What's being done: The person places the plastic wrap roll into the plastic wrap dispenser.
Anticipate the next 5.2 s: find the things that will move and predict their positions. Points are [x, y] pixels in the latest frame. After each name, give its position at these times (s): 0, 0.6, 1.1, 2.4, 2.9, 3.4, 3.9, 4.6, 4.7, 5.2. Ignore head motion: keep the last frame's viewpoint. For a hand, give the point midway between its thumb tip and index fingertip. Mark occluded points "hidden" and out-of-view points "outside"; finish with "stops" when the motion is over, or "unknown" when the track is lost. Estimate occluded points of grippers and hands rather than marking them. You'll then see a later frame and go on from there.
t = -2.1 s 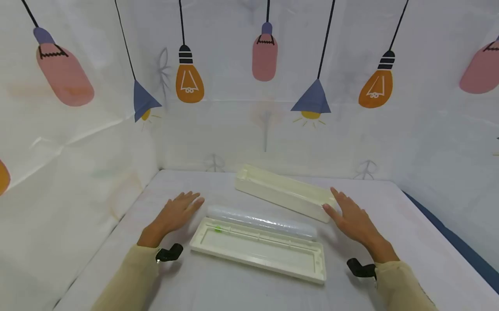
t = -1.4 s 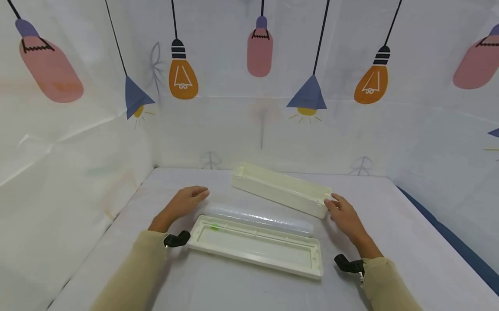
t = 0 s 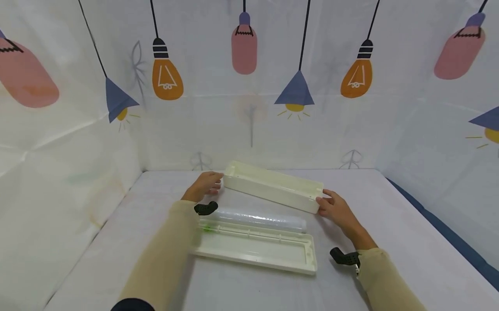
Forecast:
cream plastic dispenser base box: [272, 186] [272, 187] [273, 188] [270, 186] [264, 187] [258, 188] [252, 192] stops
left hand: [221, 177] [225, 175] [226, 172] [223, 172] [216, 176] [209, 178] [202, 184] [197, 188] stops
right hand: [322, 196] [322, 197] [321, 198] [319, 197] [314, 193] [307, 193] [303, 194] stops

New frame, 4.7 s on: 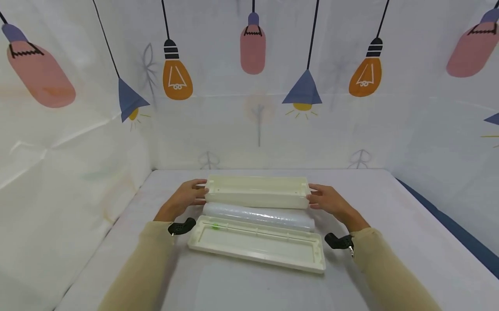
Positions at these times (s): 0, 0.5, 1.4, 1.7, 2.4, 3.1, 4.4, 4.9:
left hand: [207, 187] [204, 188] [197, 199] [197, 202] [200, 211] stops
right hand: [309, 193] [310, 195] [320, 205] [321, 211] [320, 220] [316, 224] stops

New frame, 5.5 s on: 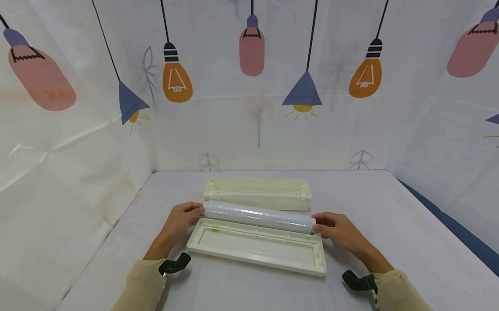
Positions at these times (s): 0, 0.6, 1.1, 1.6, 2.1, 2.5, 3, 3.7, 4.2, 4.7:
roll of clear plastic wrap: [259, 216] [260, 214] [261, 212] [262, 204] [265, 196] [263, 191] [263, 187] [262, 184] [260, 183] [258, 180]
left hand: [203, 209] [202, 207] [203, 205] [205, 199] [207, 194] [208, 192] [209, 188] [209, 184] [208, 183] [209, 179]
right hand: [314, 224] [317, 219] [318, 215] [320, 206] [323, 194] [320, 189] [319, 185] [315, 184] [312, 181] [310, 178]

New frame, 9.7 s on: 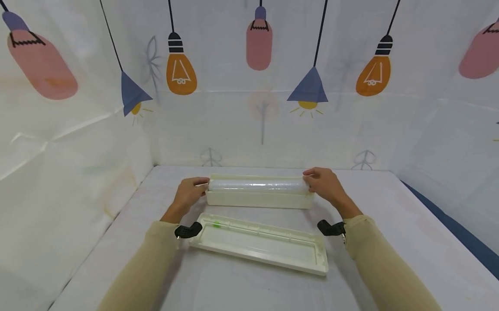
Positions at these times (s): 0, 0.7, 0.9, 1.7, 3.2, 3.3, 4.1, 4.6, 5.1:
cream dispenser lid with green cutter: [260, 244] [260, 244] [260, 244] [260, 244] [259, 243] [259, 243] [257, 241] [258, 233] [261, 224]
left hand: [207, 183] [206, 182] [206, 182] [199, 192] [202, 217] [202, 217] [201, 215] [200, 208] [199, 203]
right hand: [306, 176] [307, 174] [309, 175] [320, 185] [315, 236] [316, 238] [316, 238] [316, 222] [320, 214]

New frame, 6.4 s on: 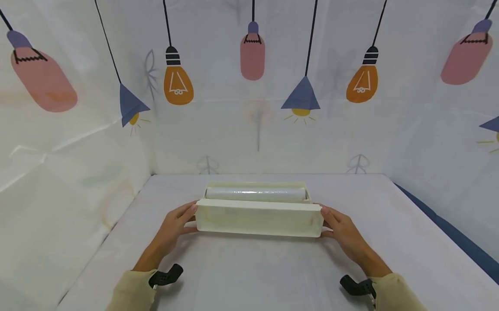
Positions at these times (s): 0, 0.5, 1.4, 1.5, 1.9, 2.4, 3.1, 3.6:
cream dispenser lid with green cutter: [259, 218] [259, 218] [256, 211] [257, 211] [259, 204] [259, 193] [260, 187] [259, 186]
left hand: [198, 205] [198, 208] [196, 202] [196, 201] [196, 197] [199, 189] [202, 184] [203, 183]
right hand: [321, 210] [321, 211] [319, 208] [319, 207] [322, 204] [323, 193] [321, 185] [318, 187]

